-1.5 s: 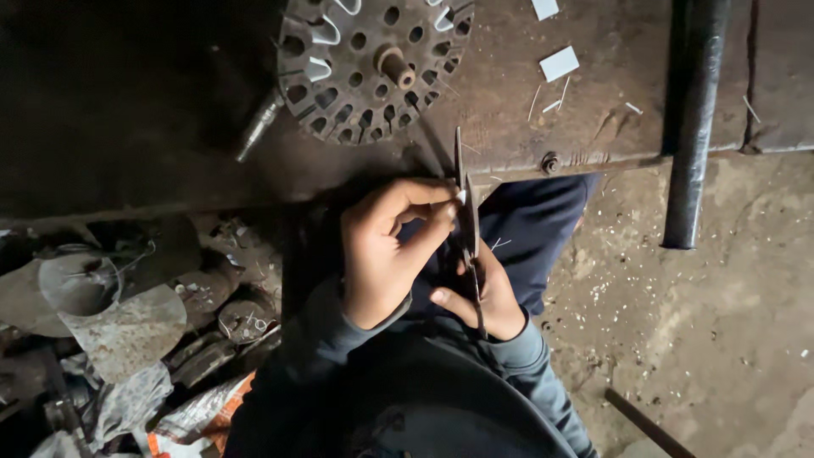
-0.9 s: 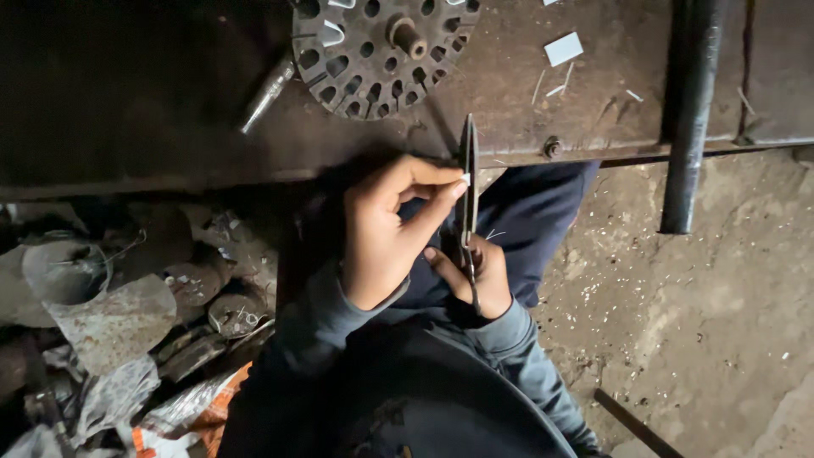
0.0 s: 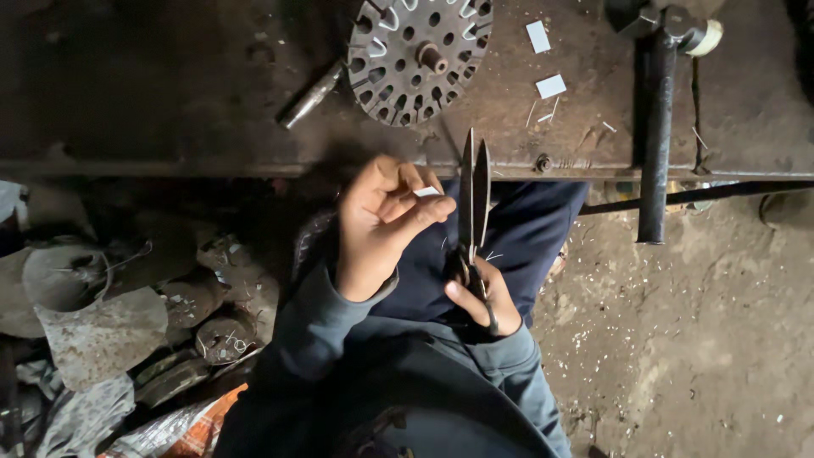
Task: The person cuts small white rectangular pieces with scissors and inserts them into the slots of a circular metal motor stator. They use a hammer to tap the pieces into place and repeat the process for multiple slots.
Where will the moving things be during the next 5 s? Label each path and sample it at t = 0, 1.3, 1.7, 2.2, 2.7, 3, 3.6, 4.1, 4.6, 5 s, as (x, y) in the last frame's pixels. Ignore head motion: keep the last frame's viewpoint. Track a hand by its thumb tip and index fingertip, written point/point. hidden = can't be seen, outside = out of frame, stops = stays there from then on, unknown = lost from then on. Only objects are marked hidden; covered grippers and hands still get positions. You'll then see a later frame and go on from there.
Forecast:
large metal scissors: (471, 248) (433, 302) (441, 300) (438, 297) (429, 303) (434, 299) (441, 316) (419, 329) stops
small white rectangular piece: (426, 192) (416, 199) (439, 195) (402, 185) (414, 195) (431, 202) (357, 181) (480, 252) (463, 241) (426, 239)
left hand: (442, 207)/(421, 185) (408, 199)/(423, 182) (433, 218)/(442, 193) (397, 193)/(392, 165) (403, 200)/(400, 180) (418, 212)/(422, 192) (355, 181)/(347, 159) (460, 261)/(467, 246) (455, 256)/(449, 257) (423, 231)/(402, 231)
right hand: (446, 288)/(453, 281) (408, 360)/(418, 335) (416, 354)/(431, 337) (421, 342)/(432, 337) (427, 371)/(418, 334) (424, 355)/(427, 333) (442, 354)/(461, 336) (483, 270)/(489, 260) (480, 253)/(477, 243) (426, 263)/(435, 235)

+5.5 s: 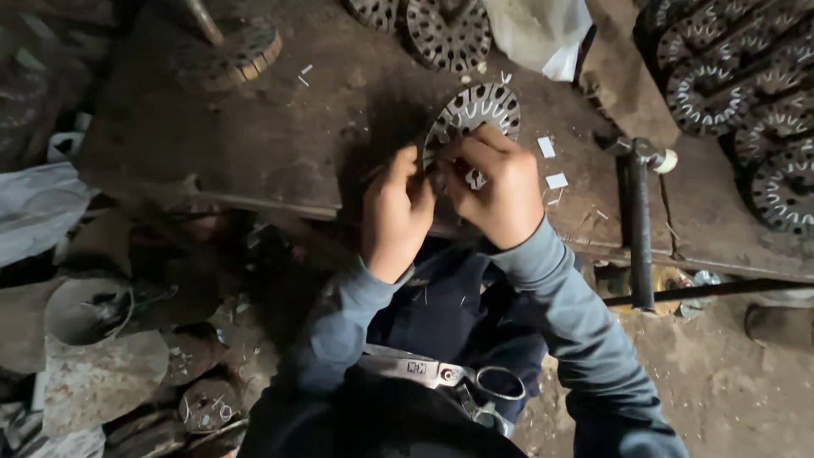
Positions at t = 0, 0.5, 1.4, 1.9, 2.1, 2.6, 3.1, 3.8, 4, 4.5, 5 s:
large metal scissors: (445, 375) (445, 375) (445, 375) (445, 375) (445, 375) (445, 380) (468, 395) (487, 324) (488, 325) (488, 342) (482, 341)
small white rectangular piece: (556, 181) (556, 181) (556, 181) (556, 181) (556, 181) hidden hidden (495, 264) (497, 266) (502, 274) (471, 258)
left hand: (435, 170)/(426, 139) (436, 127)/(433, 101) (443, 129)/(435, 119) (449, 121)/(432, 110) (457, 159)/(430, 131) (572, 187)/(577, 176) (532, 226)/(541, 219) (485, 271)/(490, 255) (486, 276)/(490, 263) (491, 283)/(491, 273) (479, 267)/(474, 248)
right hand: (450, 171)/(446, 153) (461, 124)/(470, 98) (457, 134)/(468, 83) (515, 178)/(547, 124) (523, 339)/(533, 327) (494, 413)/(489, 379) (514, 443)/(514, 428) (452, 367)/(473, 342) (455, 351)/(475, 351) (470, 375)/(480, 372) (455, 373)/(466, 370)

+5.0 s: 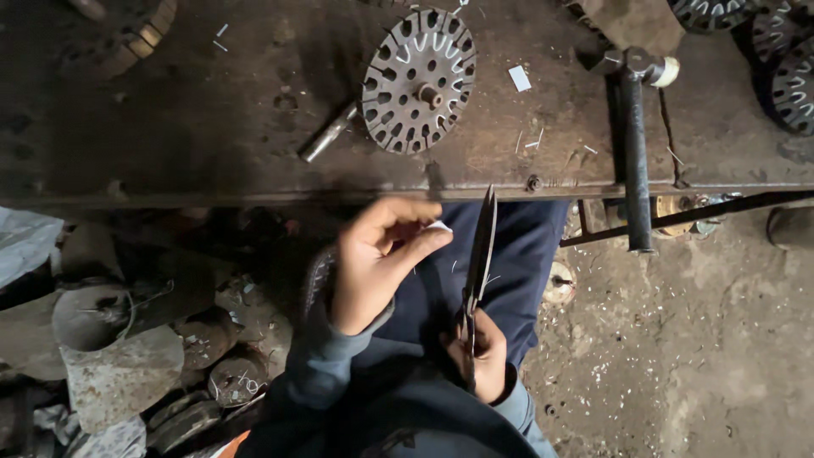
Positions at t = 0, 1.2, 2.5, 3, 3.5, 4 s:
large metal scissors: (472, 303) (433, 298) (423, 301) (456, 327) (446, 341) (434, 341)
small white rectangular piece: (438, 226) (459, 210) (476, 218) (493, 223) (452, 211) (478, 229)
left hand: (444, 238)/(436, 218) (454, 226)/(462, 208) (467, 234)/(471, 214) (486, 227)/(486, 211) (448, 219)/(450, 200) (462, 235)/(468, 221)
right hand: (448, 339)/(458, 335) (417, 345)/(419, 322) (416, 347)/(419, 339) (430, 344)/(453, 359) (495, 377)/(485, 343) (485, 244)/(492, 235)

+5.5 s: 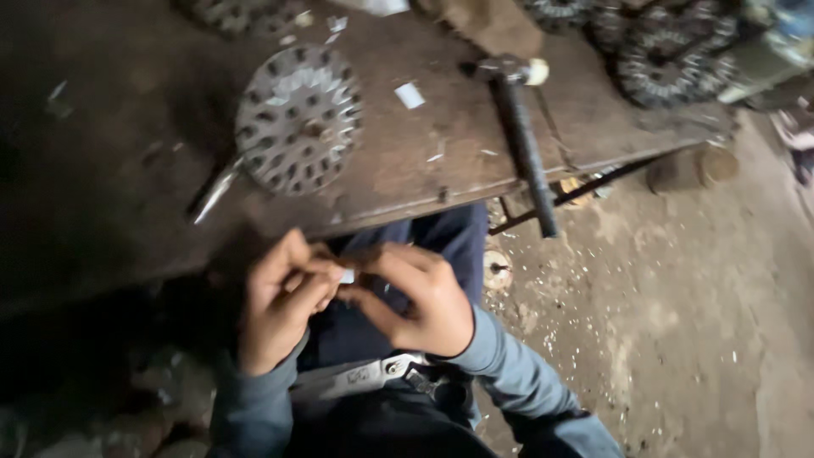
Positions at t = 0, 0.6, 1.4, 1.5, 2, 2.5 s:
left hand: (332, 272)/(325, 278) (263, 160)/(230, 117) (273, 134)/(255, 129) (270, 130)/(256, 127) (269, 130)/(257, 127) (252, 199)/(205, 178)
right hand: (354, 295)/(347, 268) (276, 136)/(273, 122) (275, 116)/(258, 68) (276, 116)/(260, 70) (288, 125)/(271, 80) (409, 175)/(430, 92)

